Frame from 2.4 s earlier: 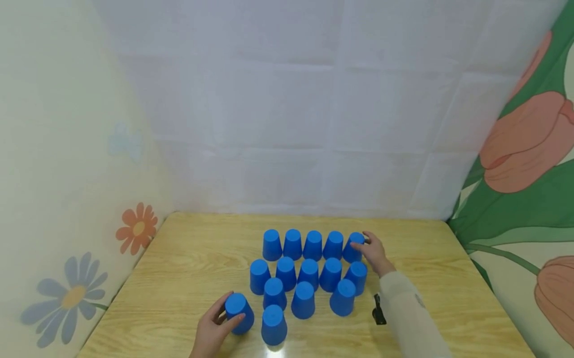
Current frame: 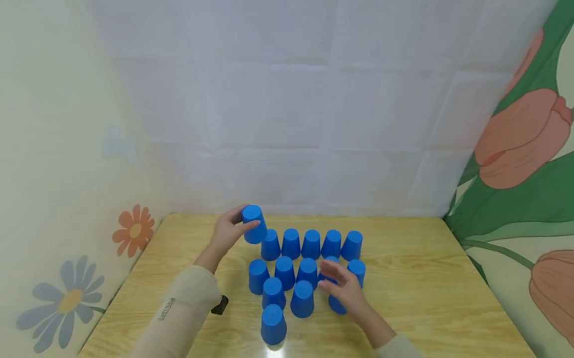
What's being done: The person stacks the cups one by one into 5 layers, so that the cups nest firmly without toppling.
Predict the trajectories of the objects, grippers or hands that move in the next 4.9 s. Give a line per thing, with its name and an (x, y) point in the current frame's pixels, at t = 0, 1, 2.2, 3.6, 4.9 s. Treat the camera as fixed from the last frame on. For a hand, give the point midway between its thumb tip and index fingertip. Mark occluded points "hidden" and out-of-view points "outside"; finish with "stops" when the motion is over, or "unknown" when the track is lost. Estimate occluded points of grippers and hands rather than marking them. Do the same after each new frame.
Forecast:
blue plastic cup: (254, 224) (287, 220) (300, 224) stops
blue plastic cup: (336, 303) (336, 303) (336, 303) (341, 295) (343, 256)
left hand: (238, 212) (272, 208) (283, 212) (267, 206) (254, 261)
right hand: (302, 268) (332, 274) (326, 283) (323, 279) (327, 242)

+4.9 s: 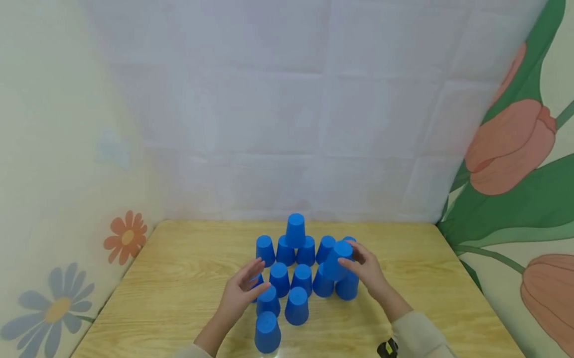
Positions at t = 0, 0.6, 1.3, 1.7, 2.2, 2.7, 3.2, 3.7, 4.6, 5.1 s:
blue plastic cup: (338, 261) (333, 247) (326, 235) (322, 232) stops
blue plastic cup: (267, 332) (267, 332) (267, 332) (267, 332) (267, 332) (268, 333) (269, 332) (262, 332) (233, 304) (224, 277)
left hand: (248, 266) (246, 292) (247, 305) (251, 310) (253, 318) (252, 320) (253, 321) (246, 319) (215, 292) (205, 267)
right hand: (322, 248) (314, 235) (308, 223) (305, 221) (304, 220) (302, 219) (304, 219) (316, 223) (322, 238) (312, 258)

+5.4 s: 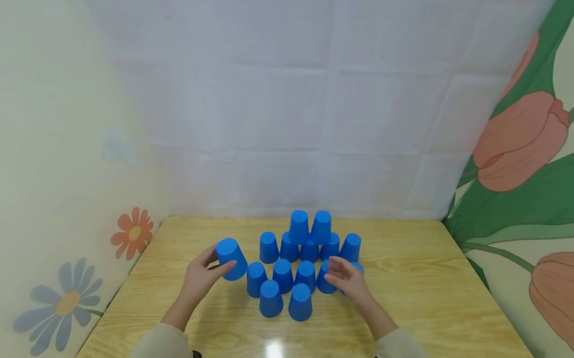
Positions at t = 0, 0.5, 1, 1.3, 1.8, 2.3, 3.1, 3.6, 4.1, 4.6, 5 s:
blue plastic cup: (231, 259) (250, 240) (262, 226) (269, 224) (274, 224) stops
blue plastic cup: (300, 302) (300, 302) (300, 302) (300, 302) (300, 302) (300, 302) (300, 302) (306, 300) (320, 288) (335, 266) (345, 250)
left hand: (213, 250) (232, 232) (246, 217) (253, 215) (257, 215) (260, 219) (257, 219) (244, 225) (239, 241) (238, 259) (238, 263)
right hand: (309, 263) (297, 277) (288, 287) (284, 289) (282, 287) (281, 289) (281, 288) (287, 284) (303, 273) (318, 254) (327, 239)

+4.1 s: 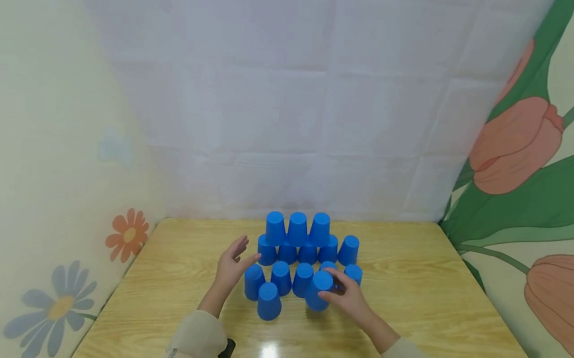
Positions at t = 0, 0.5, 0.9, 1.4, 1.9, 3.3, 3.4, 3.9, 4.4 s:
blue plastic cup: (319, 290) (334, 268) (344, 252) (347, 238) (346, 232) (343, 229) stops
blue plastic cup: (255, 281) (255, 281) (255, 281) (255, 281) (255, 281) (253, 280) (252, 278) (246, 260) (243, 239)
left hand: (237, 242) (236, 261) (236, 265) (236, 268) (238, 270) (235, 267) (234, 264) (228, 249) (225, 228)
right hand: (302, 275) (317, 256) (327, 241) (329, 226) (327, 220) (329, 221) (331, 222) (336, 240) (335, 254)

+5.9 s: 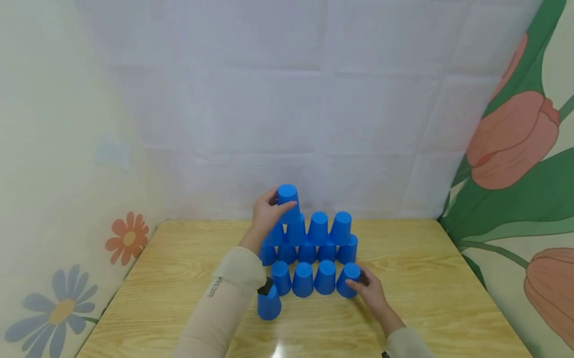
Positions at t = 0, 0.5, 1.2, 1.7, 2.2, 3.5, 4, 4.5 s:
blue plastic cup: (288, 204) (302, 202) (307, 204) stops
blue plastic cup: (348, 280) (348, 280) (348, 280) (348, 280) (348, 280) (364, 261) (375, 240) (368, 222)
left hand: (270, 193) (285, 192) (289, 194) (289, 193) (282, 195) (240, 238) (242, 258) (246, 272)
right hand: (329, 268) (330, 268) (329, 268) (330, 268) (330, 268) (347, 251) (357, 230) (352, 212)

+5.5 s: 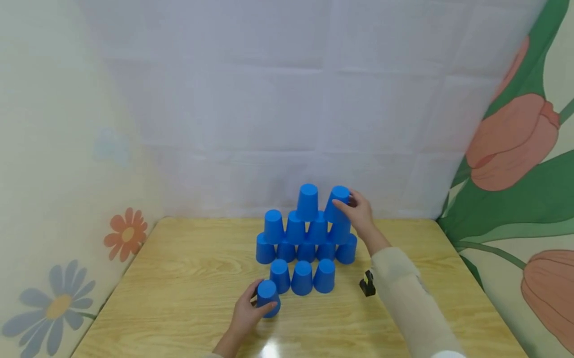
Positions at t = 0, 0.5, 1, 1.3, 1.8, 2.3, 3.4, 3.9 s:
blue plastic cup: (268, 298) (268, 298) (268, 298) (268, 300) (262, 296) (249, 285) (243, 248) (246, 228)
left hand: (253, 286) (253, 288) (252, 290) (252, 290) (245, 286) (231, 274) (224, 239) (228, 219)
right hand: (321, 195) (315, 192) (314, 192) (314, 192) (319, 191) (328, 199) (328, 241) (315, 259)

